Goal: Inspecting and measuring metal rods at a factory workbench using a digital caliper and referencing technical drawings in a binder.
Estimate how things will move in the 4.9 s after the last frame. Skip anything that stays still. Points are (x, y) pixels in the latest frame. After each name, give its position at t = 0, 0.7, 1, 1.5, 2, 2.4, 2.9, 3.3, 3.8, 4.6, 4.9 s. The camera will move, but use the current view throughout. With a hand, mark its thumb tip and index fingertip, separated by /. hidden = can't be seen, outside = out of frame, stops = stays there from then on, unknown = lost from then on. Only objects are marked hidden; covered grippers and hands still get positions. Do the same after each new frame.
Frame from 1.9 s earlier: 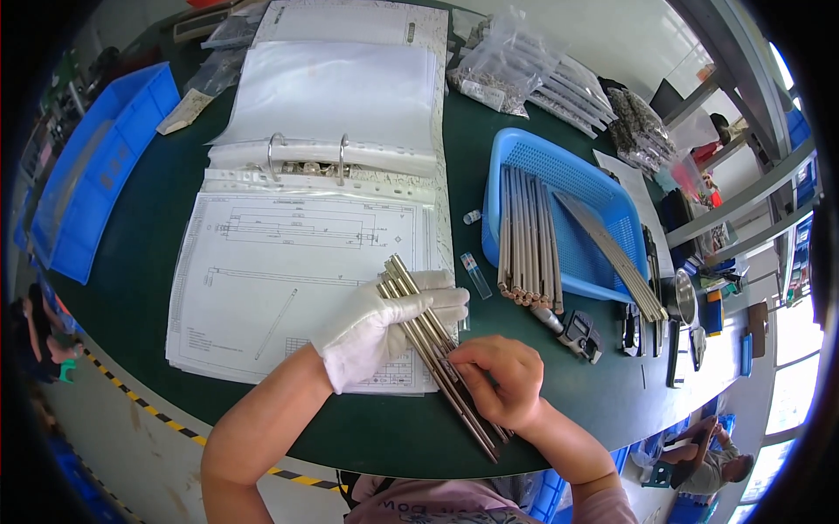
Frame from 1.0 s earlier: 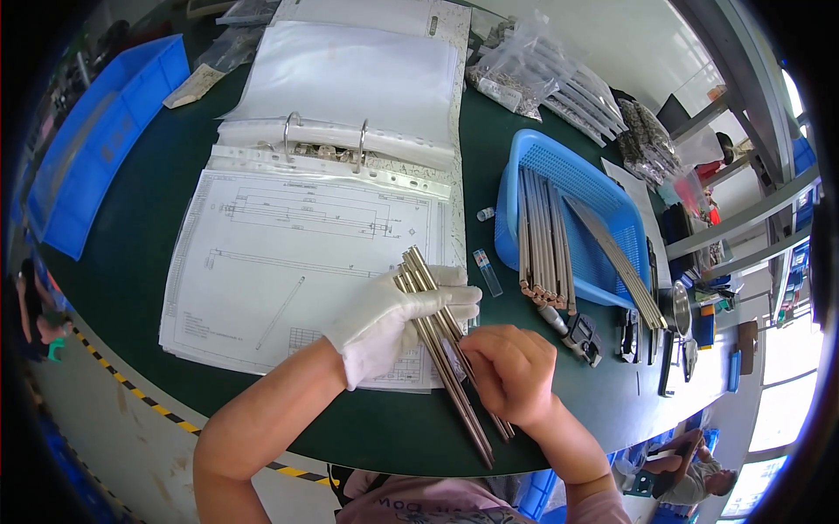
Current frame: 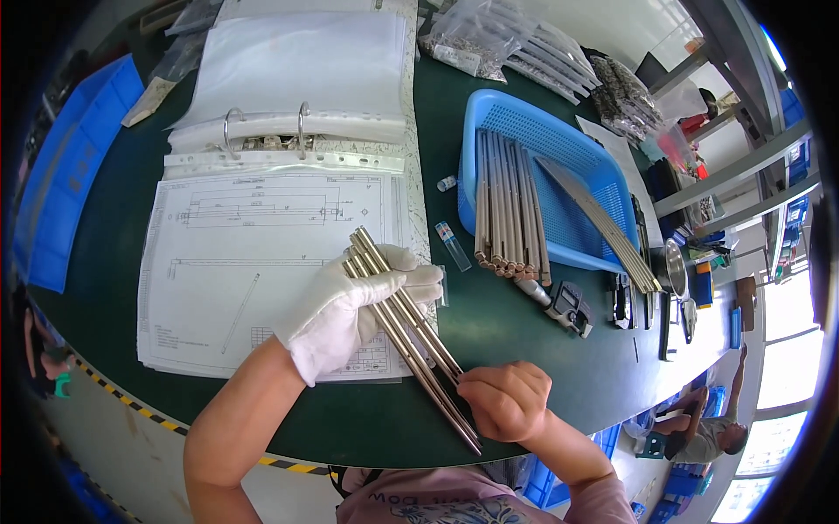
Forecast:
bunch of metal rods: (413, 338) (349, 347) (619, 200) (611, 237) (603, 229) (603, 229) (603, 229) hidden hidden hidden hidden
thin metal gauge pin: (458, 384) (461, 337) hidden hidden hidden hidden hidden (525, 420) (483, 397) hidden hidden
long metal rod: hidden hidden hidden hidden hidden hidden (588, 111) (536, 375) (474, 398) hidden hidden
left hand: (399, 274)/(410, 262) (178, 189)/(230, 274) unknown
right hand: (471, 387)/(468, 384) (469, 332)/(466, 324) (452, 342)/(447, 331) (434, 344)/(426, 329) (444, 347)/(438, 337) (452, 335)/(446, 322) (443, 359)/(439, 347) (529, 428)/(544, 428) (490, 397)/(505, 394) (488, 425)/(501, 415) (527, 406)/(537, 408)

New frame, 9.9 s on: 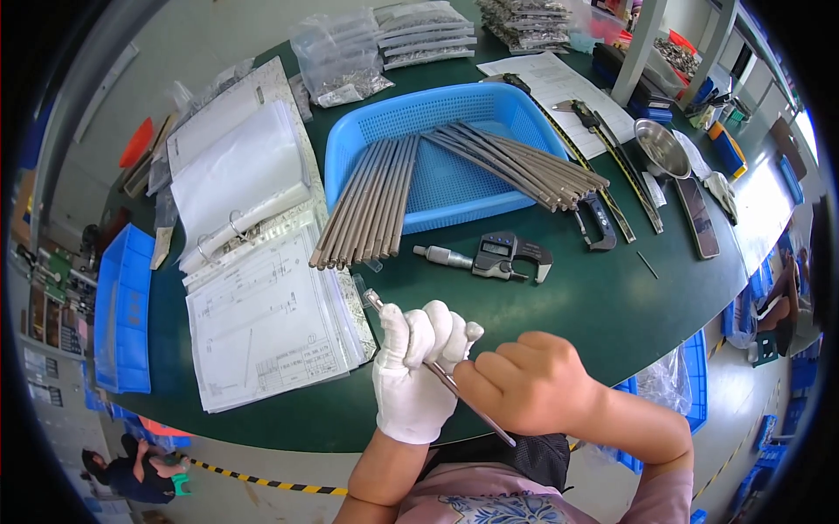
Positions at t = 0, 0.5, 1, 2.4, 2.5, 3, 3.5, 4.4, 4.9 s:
thin metal gauge pin: hidden hidden hidden (513, 316) (508, 323) (501, 334) (501, 333) (464, 354) (440, 367)
long metal rod: (438, 371) (439, 373) (428, 380) (506, 216) (483, 202) (466, 179) stops
long metal rod: hidden hidden hidden hidden hidden hidden hidden (398, 350) (419, 361)
left hand: (375, 302)/(413, 363) (374, 306)/(408, 366) (345, 300)/(379, 362) (537, 245)/(520, 236) (503, 232)/(497, 215) (385, 246)/(378, 236) (437, 229)/(438, 201) (261, 275)/(320, 339) (329, 301)/(361, 349)
right hand: (485, 378)/(490, 377) (480, 387)/(477, 380) (509, 414)/(504, 406) (526, 321)/(523, 315) (524, 325)/(520, 319) (516, 338)/(510, 330) (518, 336)/(514, 329) (522, 341)/(507, 320) (455, 372)/(445, 365)

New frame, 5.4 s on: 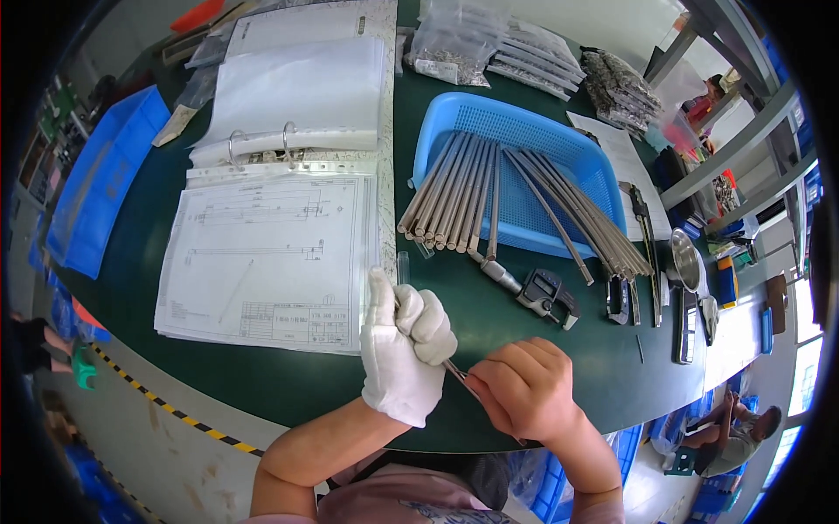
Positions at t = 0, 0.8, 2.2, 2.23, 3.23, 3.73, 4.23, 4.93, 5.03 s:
thin metal gauge pin: (464, 375) (490, 399) (485, 388) (483, 385) (469, 381) (478, 374) (476, 377) (462, 384) (488, 394)
left hand: (372, 270)/(400, 330) (356, 264)/(382, 328) (377, 251)/(371, 320) (378, 251)/(370, 322) (370, 295)/(363, 337) (371, 293)/(364, 335) (370, 293)/(366, 332) (373, 294)/(365, 335) (367, 294)/(358, 335)
right hand: (472, 378)/(484, 374) (499, 403)/(510, 398) (494, 390)/(507, 389) (493, 387)/(505, 386) (488, 381)/(489, 376) (482, 377)/(485, 363) (482, 379)/(485, 376) (484, 387)/(490, 385) (499, 396)/(510, 391)

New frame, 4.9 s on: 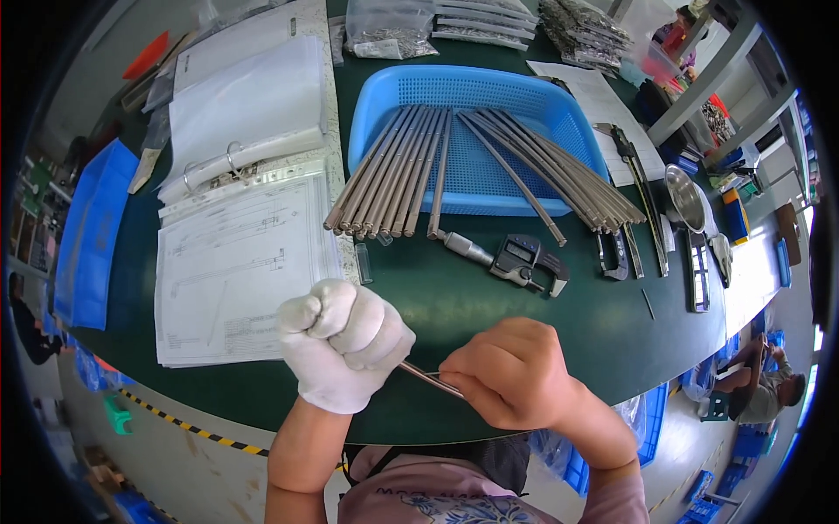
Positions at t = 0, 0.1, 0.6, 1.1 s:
thin metal gauge pin: (435, 373) (467, 380) (483, 393) (480, 395)
right hand: (462, 374)/(465, 371) (482, 381)/(489, 375) (492, 392)/(504, 389) (489, 397)/(498, 397)

